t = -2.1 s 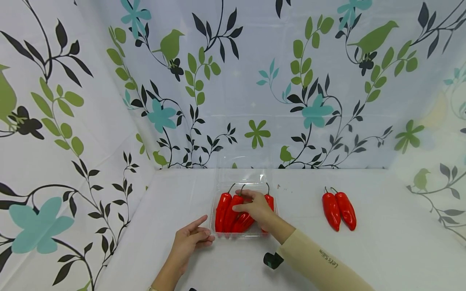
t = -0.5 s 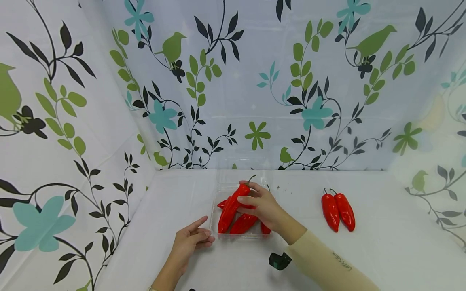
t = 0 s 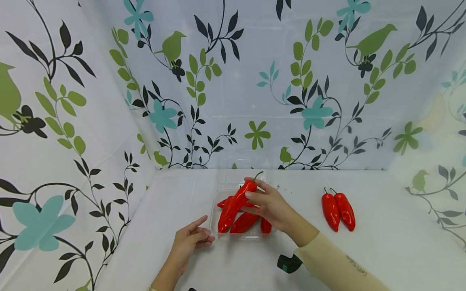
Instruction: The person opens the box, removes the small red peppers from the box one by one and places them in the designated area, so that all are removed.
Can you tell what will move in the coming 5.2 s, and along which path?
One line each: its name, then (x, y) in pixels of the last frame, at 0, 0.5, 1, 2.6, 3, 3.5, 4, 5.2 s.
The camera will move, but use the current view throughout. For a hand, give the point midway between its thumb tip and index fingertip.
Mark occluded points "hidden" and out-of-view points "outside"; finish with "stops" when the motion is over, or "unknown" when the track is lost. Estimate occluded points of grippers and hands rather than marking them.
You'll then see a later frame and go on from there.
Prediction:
small red pepper: (237, 202) (253, 195) (268, 191) (309, 197) (322, 197) (345, 198) (360, 204) (358, 211)
right hand: (242, 185) (257, 180) (271, 177) (311, 180) (323, 181) (343, 179) (359, 188) (355, 198)

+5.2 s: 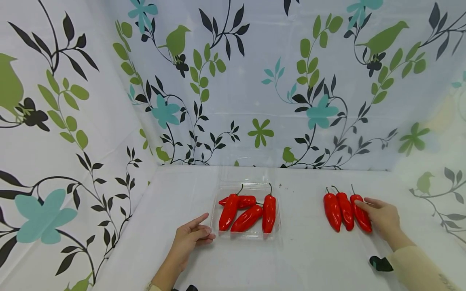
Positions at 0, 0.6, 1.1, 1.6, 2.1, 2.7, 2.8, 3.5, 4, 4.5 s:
right hand: (358, 200) (361, 199) (347, 182) (287, 184) (256, 180) (245, 188) (244, 189) (236, 195) (232, 197) (226, 198)

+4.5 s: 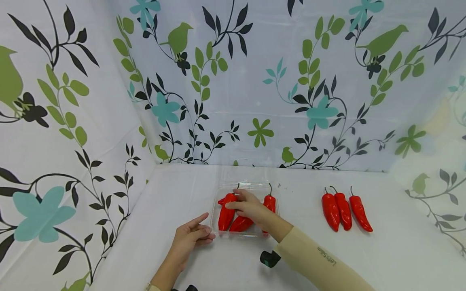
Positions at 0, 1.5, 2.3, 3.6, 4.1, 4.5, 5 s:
small red pepper: (227, 213) (222, 210) (223, 209) (251, 195) (275, 204) (290, 210) (310, 223)
right hand: (226, 198) (217, 201) (220, 198) (249, 183) (273, 191) (288, 195) (306, 208)

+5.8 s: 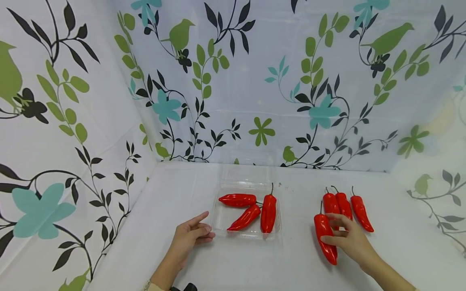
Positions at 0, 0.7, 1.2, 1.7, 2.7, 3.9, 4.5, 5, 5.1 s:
right hand: (320, 225) (322, 230) (323, 231) (326, 225) (282, 211) (255, 190) (249, 199) (246, 203) (246, 204)

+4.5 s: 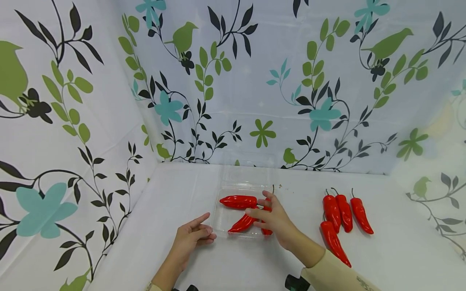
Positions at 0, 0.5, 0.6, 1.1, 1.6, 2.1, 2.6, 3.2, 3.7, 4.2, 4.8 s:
small red pepper: (245, 221) (245, 221) (245, 222) (246, 221) (242, 221) (236, 221) (232, 220) (226, 220) (224, 220) (224, 222) (232, 211)
right hand: (250, 201) (247, 204) (247, 205) (246, 206) (244, 206) (240, 211) (234, 214) (227, 217) (224, 219) (224, 220) (231, 209)

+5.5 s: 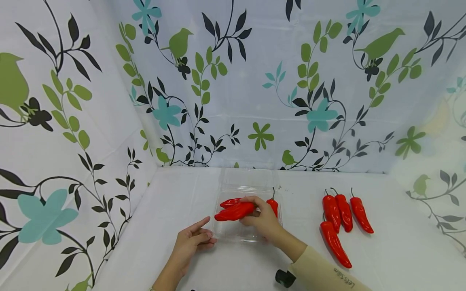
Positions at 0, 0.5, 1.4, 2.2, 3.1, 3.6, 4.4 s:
small red pepper: (235, 212) (240, 217) (241, 218) (247, 219) (306, 230) (344, 234) (356, 250)
right hand: (237, 208) (240, 204) (240, 198) (247, 207) (298, 212) (333, 218) (344, 233)

